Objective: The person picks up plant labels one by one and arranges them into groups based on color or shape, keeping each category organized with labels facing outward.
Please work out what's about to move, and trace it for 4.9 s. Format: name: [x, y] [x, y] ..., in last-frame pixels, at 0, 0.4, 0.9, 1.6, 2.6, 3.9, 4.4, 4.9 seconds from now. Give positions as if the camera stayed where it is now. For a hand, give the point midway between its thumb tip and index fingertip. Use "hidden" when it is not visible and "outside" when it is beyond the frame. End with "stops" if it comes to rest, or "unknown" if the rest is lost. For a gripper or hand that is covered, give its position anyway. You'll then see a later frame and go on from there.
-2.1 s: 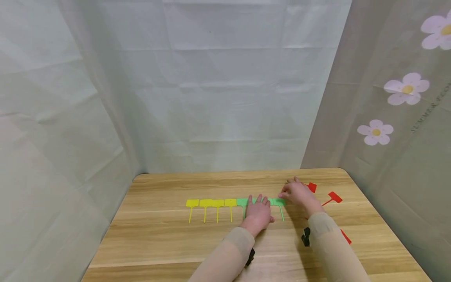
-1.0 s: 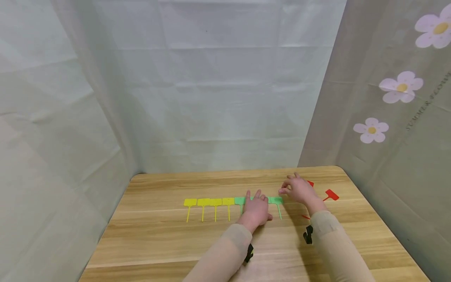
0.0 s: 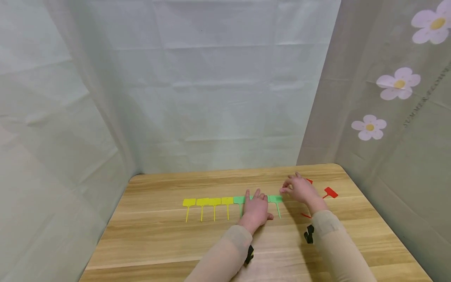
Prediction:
red plant label: [307, 216] [307, 216] [307, 216] [307, 216] [318, 215] [318, 213] stops
right hand: [275, 191] [274, 191] [283, 192] [303, 200] [317, 223] stops

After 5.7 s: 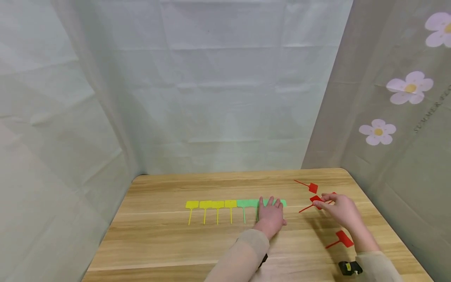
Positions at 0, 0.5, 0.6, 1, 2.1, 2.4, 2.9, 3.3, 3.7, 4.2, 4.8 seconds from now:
red plant label: [315, 202] [303, 205] [302, 205] [296, 203] [293, 205] stops
right hand: [309, 204] [298, 202] [297, 201] [289, 197] [285, 200] [285, 200] [285, 200] [285, 199] [286, 199] [288, 198] [292, 198]

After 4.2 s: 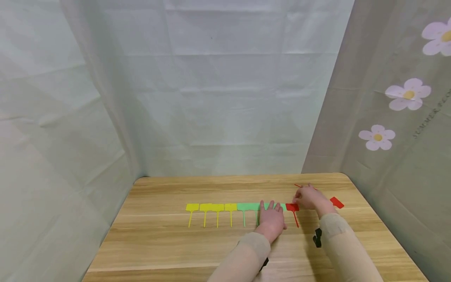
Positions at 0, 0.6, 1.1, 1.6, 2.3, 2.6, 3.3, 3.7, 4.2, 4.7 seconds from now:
right hand: [288, 202] [292, 202] [310, 212] [330, 232] [335, 243] [336, 245] stops

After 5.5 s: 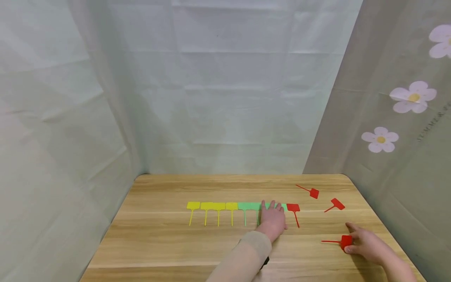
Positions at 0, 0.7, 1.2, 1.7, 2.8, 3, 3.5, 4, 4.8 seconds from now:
red plant label: [345, 242] [342, 224] [323, 216] [320, 211] [308, 209] stops
right hand: [338, 247] [336, 230] [324, 217] [316, 204] [307, 203] stops

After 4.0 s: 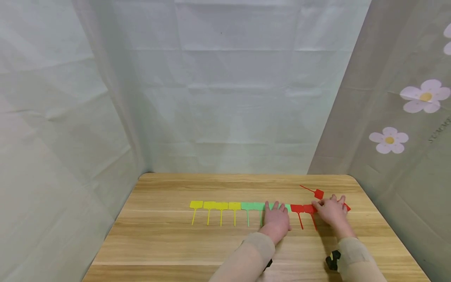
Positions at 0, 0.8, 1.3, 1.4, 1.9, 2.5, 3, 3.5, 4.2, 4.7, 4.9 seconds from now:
left hand: [283, 220] [282, 220] [282, 220] [282, 220] [282, 219] [283, 218] [284, 215] [296, 216] stops
right hand: [309, 204] [310, 205] [311, 206] [311, 206] [312, 207] [312, 206] [314, 206] [321, 206] [324, 206] [327, 208] [328, 208]

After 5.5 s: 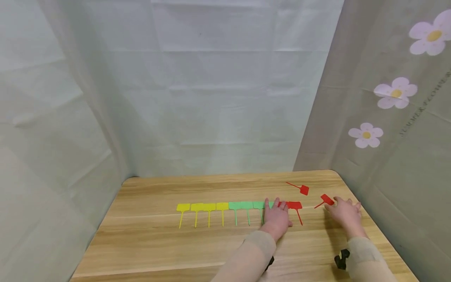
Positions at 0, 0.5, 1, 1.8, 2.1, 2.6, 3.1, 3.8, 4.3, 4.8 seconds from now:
red plant label: [326, 201] [325, 199] [324, 199] [324, 199] [325, 198] [329, 201] [331, 193] [323, 193] [310, 202] [310, 207]
right hand: [324, 202] [318, 200] [318, 202] [318, 203] [319, 203] [325, 204] [330, 196] [321, 192] [308, 198] [306, 201]

